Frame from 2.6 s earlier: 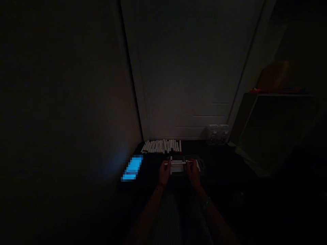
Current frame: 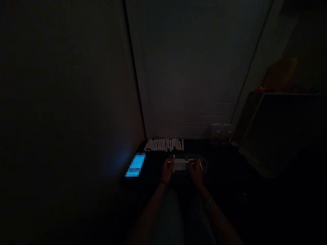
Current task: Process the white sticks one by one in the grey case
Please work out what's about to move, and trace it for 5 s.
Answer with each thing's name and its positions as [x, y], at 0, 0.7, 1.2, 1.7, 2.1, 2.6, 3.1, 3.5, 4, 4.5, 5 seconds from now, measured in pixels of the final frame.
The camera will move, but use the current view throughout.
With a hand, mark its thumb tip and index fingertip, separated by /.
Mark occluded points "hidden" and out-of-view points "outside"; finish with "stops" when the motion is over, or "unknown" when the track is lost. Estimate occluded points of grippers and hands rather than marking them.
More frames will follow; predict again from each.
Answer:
right hand: [191, 163]/[192, 163] [192, 164]/[191, 166] [192, 164]/[191, 167] [192, 163]/[191, 167] [191, 163]/[191, 167] [191, 163]/[191, 165] [191, 163]/[191, 162] [191, 163]/[189, 160] [185, 167]/[184, 163] [181, 169]/[181, 167] [183, 169]/[181, 165]

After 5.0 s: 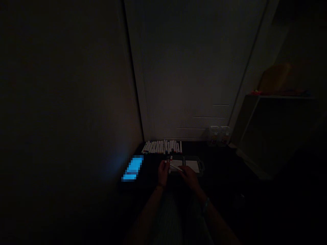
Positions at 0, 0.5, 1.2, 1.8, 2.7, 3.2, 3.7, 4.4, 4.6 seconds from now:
white marker stick: [175, 167] [177, 160] [177, 160] [176, 163] stops
left hand: [169, 162]/[170, 164] [166, 163]/[170, 164] [175, 166]/[176, 165] stops
right hand: [181, 171]/[179, 167] [183, 168]/[180, 168] [183, 168]/[181, 169] [177, 173]/[177, 171] [175, 176]/[179, 175] [176, 175]/[178, 174] stops

